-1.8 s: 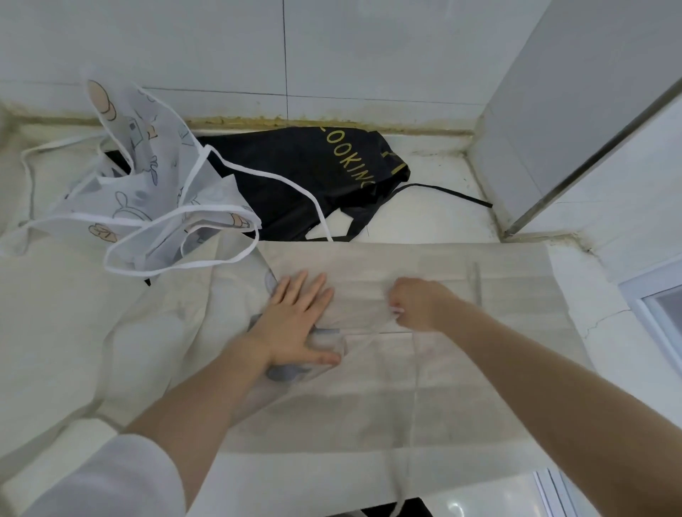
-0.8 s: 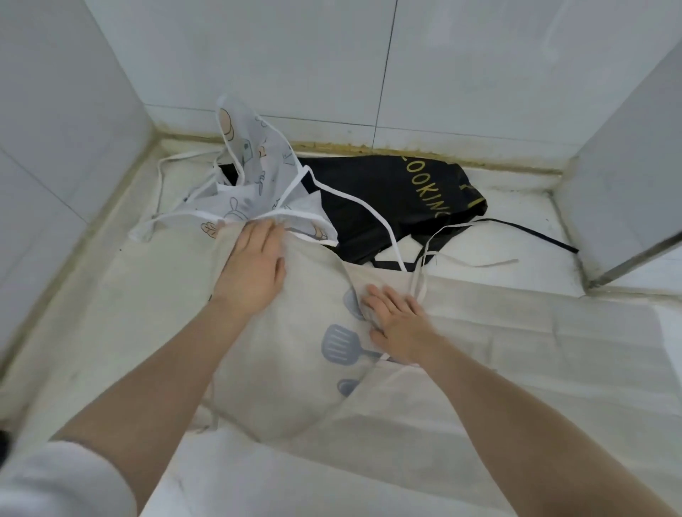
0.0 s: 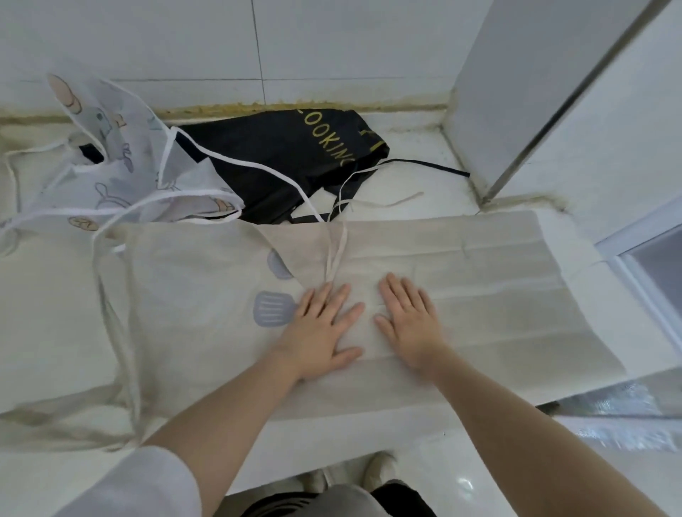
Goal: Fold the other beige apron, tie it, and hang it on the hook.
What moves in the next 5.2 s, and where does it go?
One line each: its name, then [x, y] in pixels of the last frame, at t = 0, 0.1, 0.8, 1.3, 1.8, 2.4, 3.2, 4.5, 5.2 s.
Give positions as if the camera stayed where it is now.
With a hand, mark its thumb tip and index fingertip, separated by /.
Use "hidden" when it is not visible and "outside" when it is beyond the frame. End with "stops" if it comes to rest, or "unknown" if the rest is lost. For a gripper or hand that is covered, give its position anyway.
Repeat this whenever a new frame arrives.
beige apron with utensil print: [357, 314] [366, 312] [371, 309] [370, 313] [359, 290] [355, 281] [365, 274] [381, 281] [381, 291]
left hand: [361, 347]/[359, 300] [367, 345]/[363, 300] [378, 384]/[361, 327] [325, 366]/[342, 328] [269, 319]/[278, 310] [277, 320]/[271, 298] [436, 310]/[409, 270] [385, 319]/[377, 242] [392, 321]/[386, 230]
right hand: [379, 315]/[384, 277] [403, 319]/[404, 280] [397, 405]/[390, 365] [403, 379]/[397, 349] [413, 302]/[403, 297] [400, 295]/[406, 301] [430, 301]/[426, 289] [414, 232]/[396, 202] [409, 272]/[373, 246]

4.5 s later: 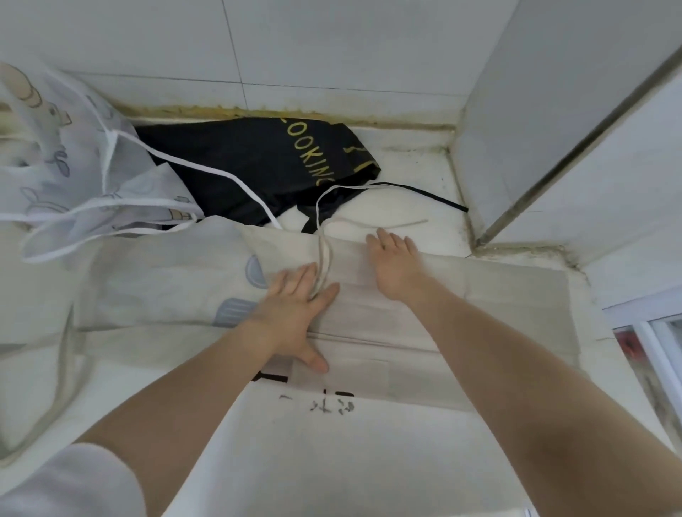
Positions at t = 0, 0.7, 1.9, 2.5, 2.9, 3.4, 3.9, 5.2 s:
beige apron with utensil print: [336, 320] [325, 336] [307, 333] [319, 344] [321, 357] [310, 357] [317, 354] [318, 339]
left hand: [328, 366]/[338, 276] [331, 372]/[338, 269] [410, 360]/[392, 300] [419, 370]/[397, 308] [388, 352]/[390, 304] [285, 401]/[266, 330] [222, 367]/[235, 363] [164, 345]/[158, 309]
right hand: [385, 268]/[372, 231] [365, 317]/[328, 282] [411, 323]/[415, 292] [545, 338]/[555, 309] [407, 369]/[384, 342] [352, 398]/[336, 359] [352, 361]/[352, 354] [345, 314]/[350, 305]

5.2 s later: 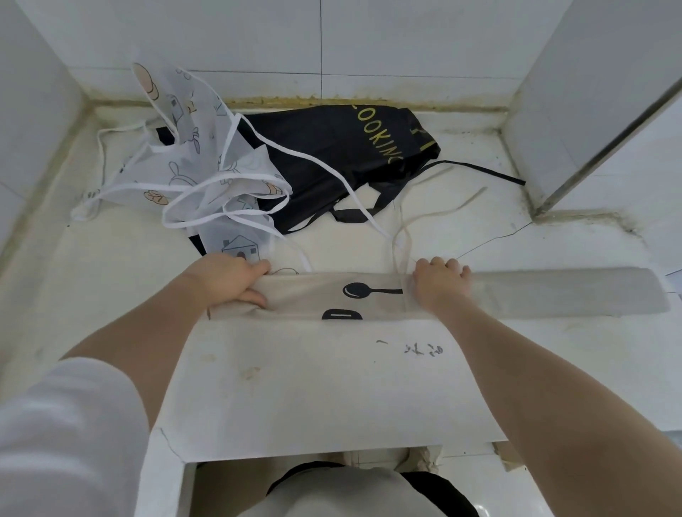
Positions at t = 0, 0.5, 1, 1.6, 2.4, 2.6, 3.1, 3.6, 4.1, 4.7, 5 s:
beige apron with utensil print: [403, 295] [405, 295] [410, 299] [406, 299] [420, 298] [425, 298] [444, 297] [405, 298] [406, 301] [416, 302] [403, 301]
left hand: [272, 300]/[262, 272] [359, 283]/[337, 251] [349, 284]/[324, 251] [487, 277]/[454, 247] [607, 308]/[570, 288] [608, 319]/[569, 287] [594, 317]/[571, 280] [494, 291]/[490, 290] [539, 313]/[519, 298] [533, 316]/[517, 312] [530, 316]/[516, 311]
right hand: [425, 275]/[424, 269] [423, 273]/[424, 270] [454, 273]/[464, 275] [501, 283]/[512, 290] [598, 277]/[603, 278] [597, 284]/[612, 282] [587, 274]/[610, 274] [545, 284]/[539, 286] [541, 312]/[526, 279] [561, 295]/[561, 291] [526, 286]/[533, 286]

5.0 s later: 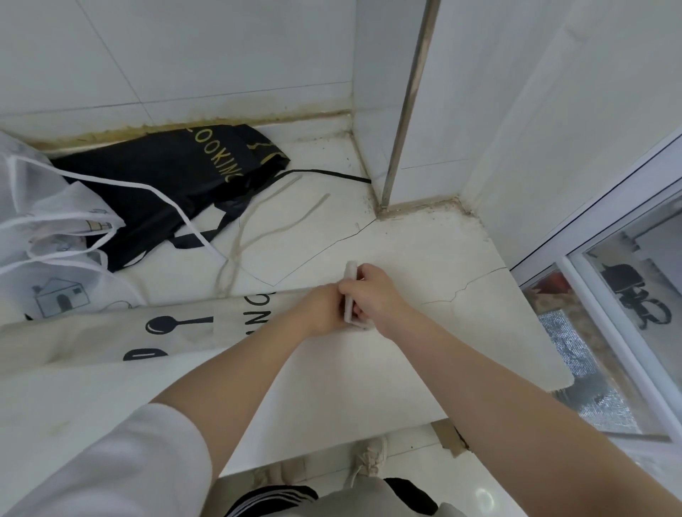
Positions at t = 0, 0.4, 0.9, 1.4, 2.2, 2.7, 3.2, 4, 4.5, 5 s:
beige apron with utensil print: [213, 325] [182, 329] [187, 328] [191, 315] [187, 327] [223, 303] [216, 299] [208, 309] [214, 321] [205, 313]
left hand: [359, 316]/[353, 312] [289, 298]/[294, 290] [315, 337]/[305, 301] [309, 331]/[307, 311] [273, 334]/[256, 338] [279, 354]/[279, 349] [267, 331]/[280, 333] [266, 325]/[238, 283] [230, 324]/[232, 294] [202, 324]/[185, 287]
right hand: [343, 288]/[349, 287] [312, 298]/[304, 313] [336, 287]/[337, 283] [330, 295]/[337, 289] [287, 300]/[290, 309] [289, 321]/[283, 322] [288, 318]/[285, 326] [267, 313]/[272, 308] [253, 334]/[223, 311] [235, 335]/[216, 324]

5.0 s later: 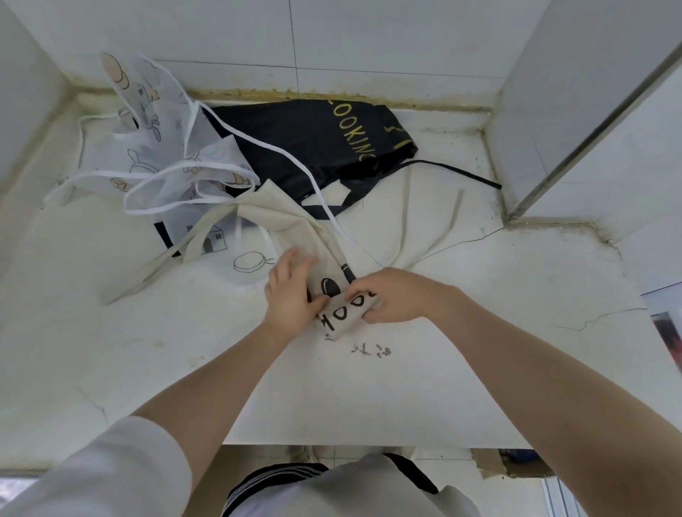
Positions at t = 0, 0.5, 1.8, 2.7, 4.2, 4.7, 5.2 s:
beige apron with utensil print: [332, 286] [322, 260] [326, 261] [337, 278] [337, 291] [327, 278] [348, 243]
left hand: [324, 295]/[312, 256] [288, 238]/[280, 235] [312, 270]/[307, 268] [320, 291]/[319, 244] [331, 324]/[360, 297] [317, 304]/[356, 288] [324, 245]/[360, 235]
right hand: [364, 314]/[343, 299] [336, 265]/[359, 279] [329, 247]/[320, 246] [365, 278]/[357, 255] [360, 295]/[370, 279] [359, 291]/[361, 294] [357, 267]/[346, 262]

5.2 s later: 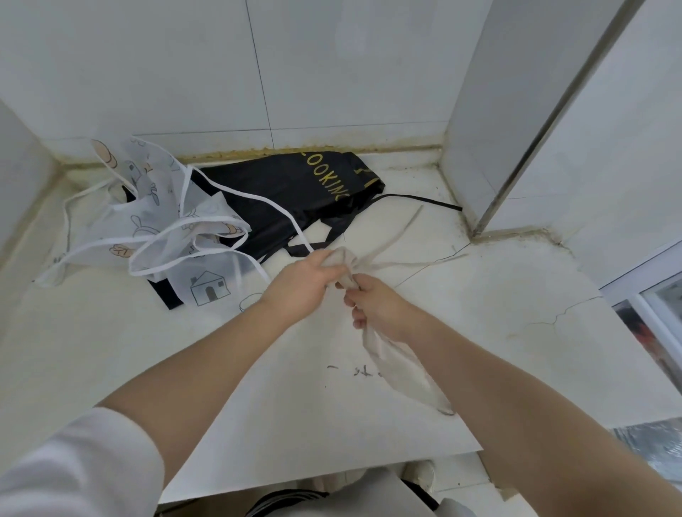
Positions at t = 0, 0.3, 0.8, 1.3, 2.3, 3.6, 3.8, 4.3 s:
beige apron with utensil print: [339, 272] [349, 264] [362, 253] [355, 236] [416, 227] [440, 311] [440, 308] [438, 302]
left hand: [318, 275]/[349, 263] [330, 244]/[359, 231] [338, 238]/[359, 221] [357, 259]/[359, 218] [391, 233]/[410, 211] [421, 290]/[419, 311] [429, 288]/[425, 304] [437, 303]/[435, 301]
right hand: [350, 292]/[339, 289] [359, 244]/[371, 270] [367, 231]/[380, 249] [341, 236]/[346, 241] [451, 217]/[457, 234] [437, 279]/[450, 292] [448, 287]/[437, 285] [434, 303]/[430, 303]

